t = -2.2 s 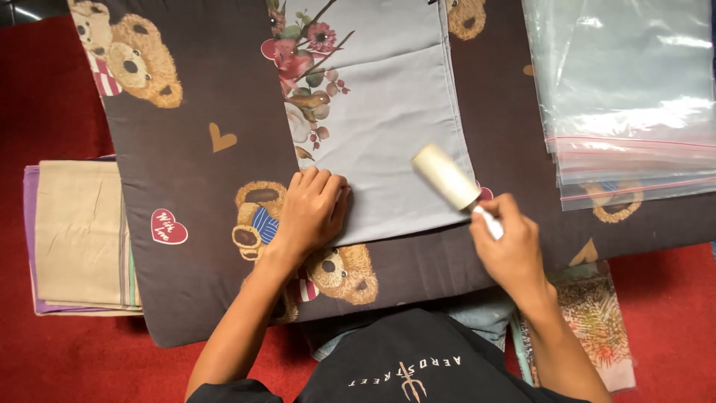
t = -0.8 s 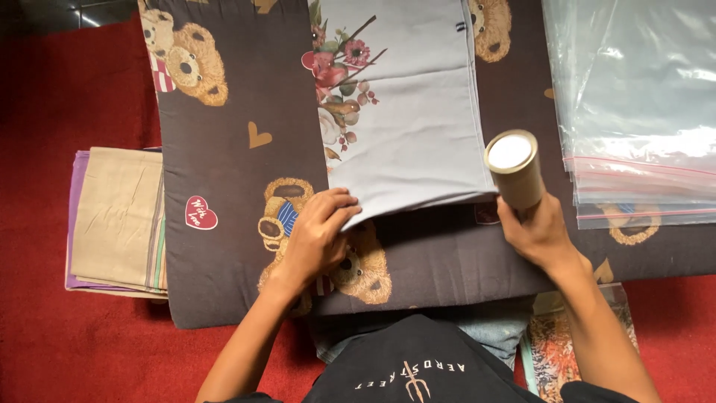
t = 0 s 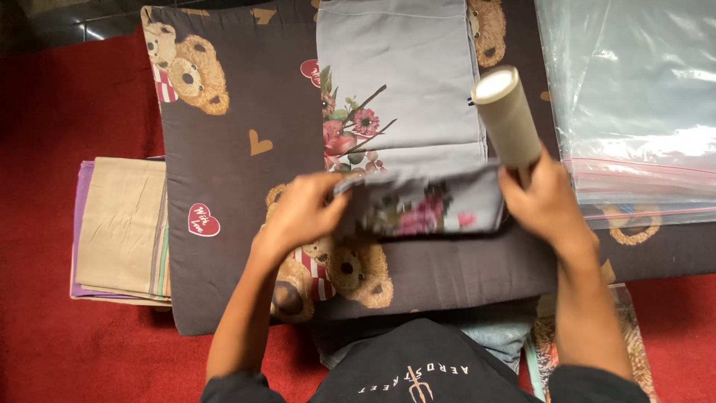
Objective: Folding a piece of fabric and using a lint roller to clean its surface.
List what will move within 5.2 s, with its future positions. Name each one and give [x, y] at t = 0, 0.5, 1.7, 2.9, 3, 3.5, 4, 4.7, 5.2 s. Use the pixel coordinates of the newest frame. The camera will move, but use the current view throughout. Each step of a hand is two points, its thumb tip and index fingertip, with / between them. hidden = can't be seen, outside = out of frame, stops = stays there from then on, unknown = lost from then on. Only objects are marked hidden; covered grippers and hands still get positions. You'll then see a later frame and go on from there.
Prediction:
white lint roller: [509, 123] [467, 105] [474, 168] [432, 213] [445, 209] [436, 195] [390, 214] [370, 227] [405, 135]
left hand: [341, 198]/[338, 201] [345, 162]/[334, 161] [372, 168]/[367, 156] [374, 166]/[367, 154] [373, 166]/[367, 153] [363, 152]/[366, 151] [347, 145]/[362, 141] [288, 132]/[319, 126] [343, 149]/[337, 137]
right hand: [503, 175]/[508, 156] [476, 140]/[488, 138] [483, 212]/[487, 202] [454, 252]/[456, 243] [461, 251]/[464, 242] [454, 240]/[456, 231] [424, 247]/[424, 238] [416, 233]/[410, 223] [438, 167]/[439, 150]

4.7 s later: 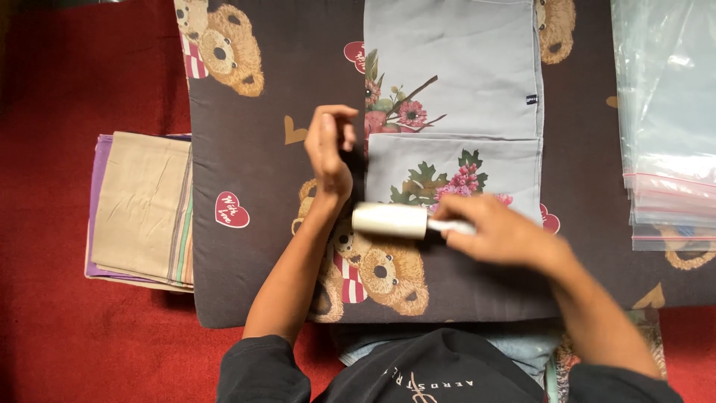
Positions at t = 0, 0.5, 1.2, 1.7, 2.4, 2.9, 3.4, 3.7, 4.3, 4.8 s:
white lint roller: [398, 222] [445, 128] [494, 153] [462, 177] [492, 204] [510, 197] [437, 214] [410, 224] [451, 140] [558, 167]
left hand: [325, 115]/[356, 112] [379, 138]/[375, 125] [378, 146]/[371, 125] [403, 162]/[400, 155] [405, 161]/[407, 154] [404, 160]/[405, 149] [401, 144]/[411, 146] [383, 132]/[406, 137] [401, 160]/[408, 141] [408, 174]/[413, 147]
right hand: [447, 233]/[442, 222] [477, 166]/[480, 148] [519, 202]/[523, 184] [483, 222]/[485, 208] [508, 252]/[513, 240] [521, 248]/[526, 238] [466, 255]/[469, 245] [446, 247]/[449, 238] [477, 182]/[483, 164] [555, 219]/[568, 208]

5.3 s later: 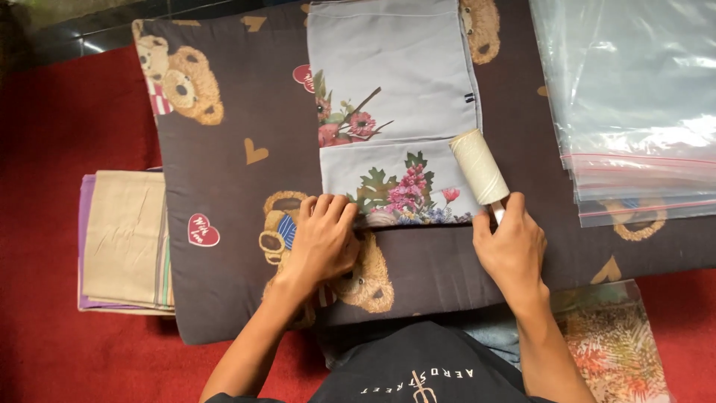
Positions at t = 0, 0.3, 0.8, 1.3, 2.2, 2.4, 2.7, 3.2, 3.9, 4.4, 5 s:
white lint roller: [481, 172] [485, 164] [482, 201] [363, 185] [339, 42] [339, 48] [367, 38] [446, 19] [449, 54] [433, 122] [465, 119]
gray floral fabric: [397, 114] [398, 113] [397, 145] [402, 137] stops
left hand: [348, 235]/[352, 211] [350, 219]/[352, 215] [368, 257]/[356, 247] [312, 86]/[323, 95] [325, 112]/[327, 97] [324, 112]/[327, 97] [329, 109]/[328, 79] [344, 110]/[335, 73] stops
right hand: [484, 213]/[502, 210] [487, 214]/[499, 206] [496, 239]/[507, 237] [399, 192]/[409, 175] [374, 51]/[380, 43] [372, 56]/[380, 51] [404, 71]/[406, 55] [463, 65]/[467, 53] [470, 96]/[474, 85] [469, 153]/[474, 141] [496, 155]/[502, 144]

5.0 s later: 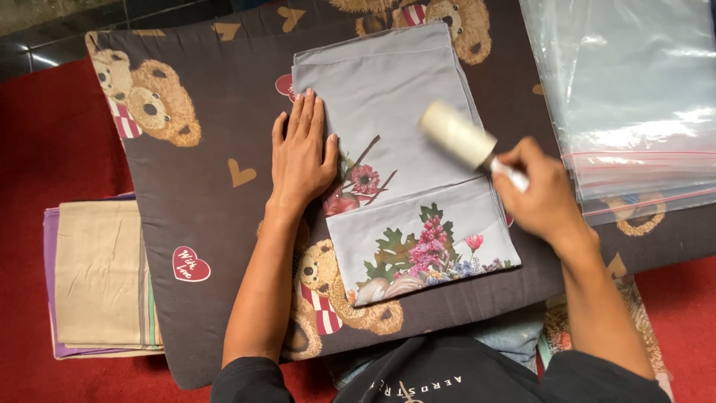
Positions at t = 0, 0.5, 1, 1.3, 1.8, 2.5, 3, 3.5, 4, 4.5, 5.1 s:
white lint roller: [463, 140] [489, 114] [382, 165] [365, 204] [350, 152] [342, 58] [410, 63] [432, 117] [461, 121] [485, 99] [416, 133]
left hand: [335, 138]/[319, 99] [333, 135]/[316, 96] [317, 124]/[324, 110] [301, 123]/[321, 110] [277, 122]/[309, 98] [332, 140]/[317, 101] [338, 140]/[323, 100] [339, 143]/[325, 102] [339, 141]/[323, 103] [340, 140]/[324, 101] [313, 127]/[314, 99]
right hand: [499, 175]/[504, 165] [514, 155]/[521, 149] [424, 187]/[426, 182] [408, 205]/[415, 198] [392, 163]/[396, 154] [383, 82]/[387, 74] [437, 101]/[441, 89] [467, 150]/[472, 139] [492, 158]/[499, 148] [509, 141]/[516, 133] [450, 164]/[456, 155]

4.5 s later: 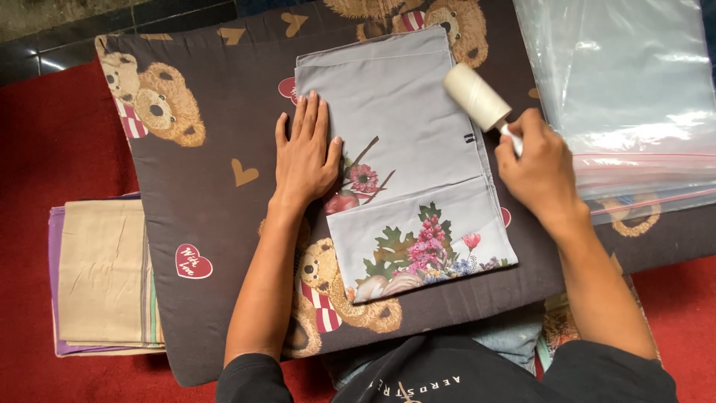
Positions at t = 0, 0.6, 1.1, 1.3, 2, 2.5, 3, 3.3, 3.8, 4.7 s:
white lint roller: [481, 101] [414, 134] [355, 147] [355, 64] [452, 31] [454, 147] [457, 273] [483, 269] [529, 228] [468, 72]
gray floral fabric: [398, 162] [398, 162] [398, 162] [398, 162] [398, 162] [398, 162] [395, 169] [405, 165] [400, 182] [407, 154]
left hand: [339, 140]/[324, 102] [313, 127]/[314, 99] [265, 122]/[286, 97] [322, 136]/[323, 116] [337, 142]/[337, 123] [340, 164]/[343, 157] [362, 320]/[367, 282] [357, 292]/[366, 279] [336, 288]/[346, 270] [330, 147]/[326, 130]
right hand: [505, 141]/[511, 134] [447, 164]/[453, 155] [391, 151]/[400, 139] [395, 78]/[400, 71] [461, 72]/[474, 70] [475, 186]/[484, 163] [487, 283]/[488, 265] [494, 256]/[499, 251] [516, 240]/[523, 227] [464, 121]/[486, 109]

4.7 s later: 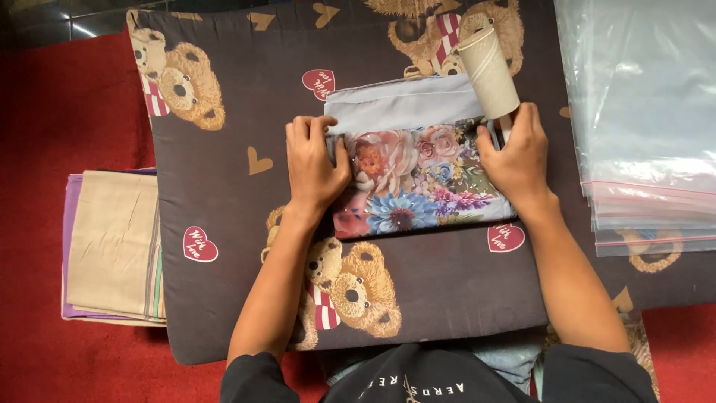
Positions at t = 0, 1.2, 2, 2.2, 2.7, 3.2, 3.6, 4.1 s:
white lint roller: [490, 78] [500, 156] [452, 204] [448, 208] [436, 194] [371, 226] [365, 213] [378, 115]
left hand: [341, 145]/[337, 128] [367, 157]/[369, 144] [366, 156]/[367, 142] [365, 158]/[366, 141] [353, 148]/[363, 143] [322, 136]/[359, 138] [298, 131]/[344, 127] [332, 145]/[341, 142]
right hand: [481, 129]/[505, 119] [506, 213]/[516, 202] [469, 251]/[477, 241] [460, 254]/[467, 245] [453, 242]/[459, 233] [406, 261]/[409, 248] [405, 233]/[409, 221] [420, 140]/[419, 128]

